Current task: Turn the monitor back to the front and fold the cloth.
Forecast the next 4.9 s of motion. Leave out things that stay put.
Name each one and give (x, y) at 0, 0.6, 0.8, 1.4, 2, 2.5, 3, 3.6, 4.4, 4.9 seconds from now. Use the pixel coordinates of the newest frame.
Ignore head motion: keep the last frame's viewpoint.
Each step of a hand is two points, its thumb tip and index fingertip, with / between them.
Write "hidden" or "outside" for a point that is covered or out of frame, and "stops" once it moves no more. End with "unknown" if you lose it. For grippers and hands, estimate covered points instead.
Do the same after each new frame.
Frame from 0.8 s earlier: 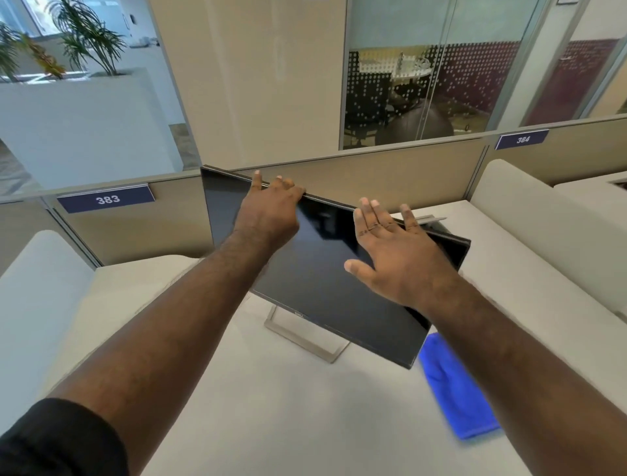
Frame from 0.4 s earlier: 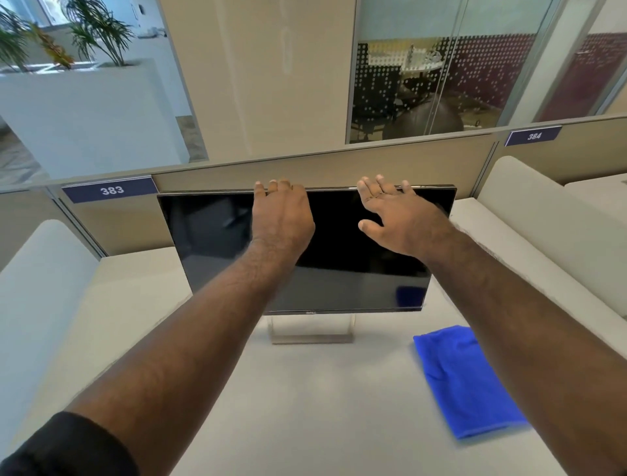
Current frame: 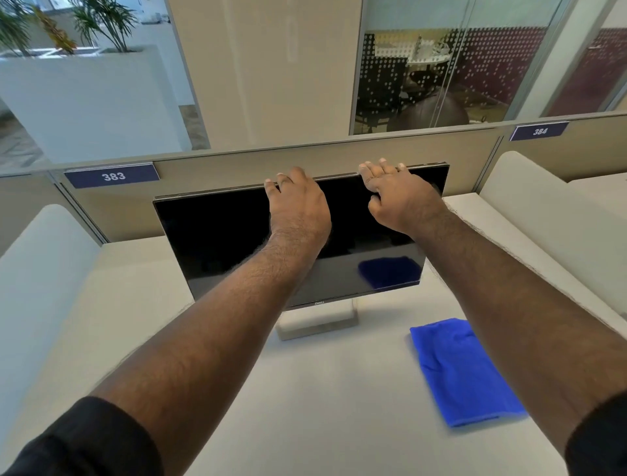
black computer monitor: (306, 243) (301, 242) (296, 241) (290, 242) stops
blue cloth: (464, 371) (464, 371) (464, 371) (472, 369) (481, 369) (461, 372) (467, 370) (458, 378) (474, 383) (488, 376)
left hand: (306, 208)/(295, 182) (309, 212)/(300, 189) (323, 216)/(328, 185) (429, 361)/(430, 334) (429, 356)/(425, 345) (457, 385)/(453, 360) (435, 355)/(448, 334) (432, 347)/(446, 342) (462, 366)/(458, 345) (470, 357)/(459, 328)
right hand: (376, 194)/(363, 162) (383, 199)/(368, 160) (432, 207)/(424, 162) (486, 375)/(497, 353) (467, 372)/(470, 352) (486, 366)/(493, 359) (455, 395)/(479, 378) (469, 387)/(473, 386) (479, 397)/(476, 370) (484, 363)/(486, 364)

